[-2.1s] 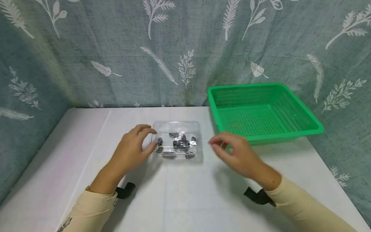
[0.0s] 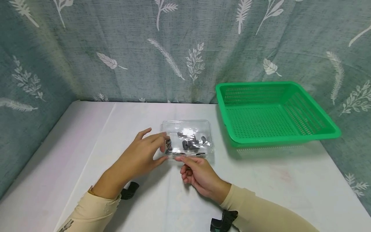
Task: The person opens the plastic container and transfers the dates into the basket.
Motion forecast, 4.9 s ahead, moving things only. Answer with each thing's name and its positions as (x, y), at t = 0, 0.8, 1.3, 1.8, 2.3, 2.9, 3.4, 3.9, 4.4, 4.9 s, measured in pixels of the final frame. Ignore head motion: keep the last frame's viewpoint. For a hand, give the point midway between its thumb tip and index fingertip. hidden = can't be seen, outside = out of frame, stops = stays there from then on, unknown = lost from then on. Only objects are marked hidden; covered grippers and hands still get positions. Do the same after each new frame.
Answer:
left hand: (161, 154) (158, 157) (158, 159) (159, 160) (159, 159) (158, 158) (157, 157) (156, 156) (162, 156) (187, 151)
right hand: (173, 158) (174, 158) (173, 159) (173, 160) (174, 160) (173, 160) (173, 160) (173, 161) (173, 161) (185, 163)

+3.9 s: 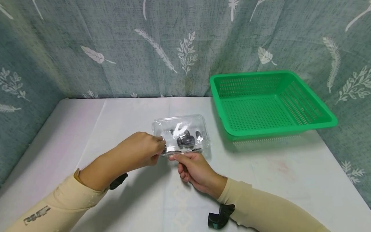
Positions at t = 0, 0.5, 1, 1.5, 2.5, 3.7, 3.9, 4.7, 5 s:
clear plastic clamshell container: (180, 136) (180, 136) (179, 136) (180, 135) (177, 141) (172, 140) stops
left hand: (149, 154) (155, 154) (181, 147) (191, 148) (179, 113) (143, 118) (144, 120) (146, 120) (147, 120)
right hand: (167, 158) (167, 158) (179, 160) (187, 156) (183, 162) (179, 168) (178, 170) (179, 165) (173, 150)

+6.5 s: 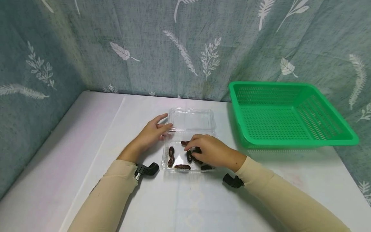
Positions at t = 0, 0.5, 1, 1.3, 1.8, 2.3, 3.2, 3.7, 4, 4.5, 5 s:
dark brown date: (189, 157) (188, 157) (186, 159) (186, 158) (185, 157) (186, 156) (187, 156) (190, 148) (203, 133) (239, 104) (252, 102)
right hand: (183, 154) (182, 156) (183, 157) (184, 159) (182, 157) (183, 156) (184, 157) (187, 148) (198, 134) (233, 106) (247, 102)

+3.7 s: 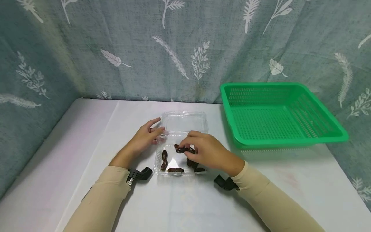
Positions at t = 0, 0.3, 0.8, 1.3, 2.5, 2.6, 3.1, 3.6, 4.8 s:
dark brown date: (181, 150) (192, 135) (227, 105) (241, 103) (236, 118) (237, 118) (238, 124) hidden hidden
right hand: (178, 150) (188, 136) (221, 107) (237, 103) (229, 114) (230, 115) (232, 117) (231, 107) (180, 151)

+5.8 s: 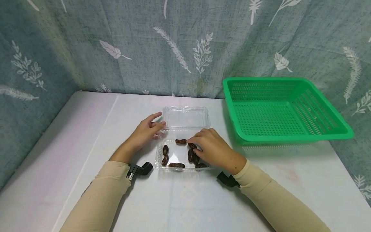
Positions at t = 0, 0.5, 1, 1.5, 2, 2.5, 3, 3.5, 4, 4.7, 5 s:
dark brown date: (192, 146) (192, 148) (193, 150) (193, 150) (190, 150) (192, 145) (212, 120) (237, 98) (239, 114) (240, 123) (240, 124)
right hand: (186, 146) (185, 149) (185, 149) (187, 150) (184, 150) (187, 146) (207, 122) (233, 98) (233, 113) (232, 120) (232, 121)

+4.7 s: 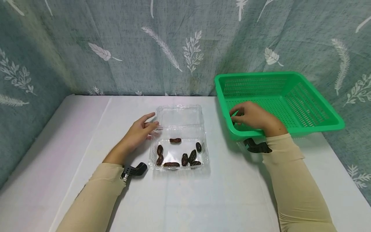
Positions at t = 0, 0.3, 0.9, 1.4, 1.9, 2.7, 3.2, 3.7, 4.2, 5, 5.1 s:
dark brown date: (185, 159) (185, 159) (185, 159) (185, 159) (185, 159) (185, 159) (185, 161) (185, 161) (183, 155) (202, 115) (207, 110)
right hand: (224, 117) (225, 118) (225, 105) (206, 110) (179, 139) (178, 157) (179, 159) (181, 163) (179, 156) (199, 118) (205, 112)

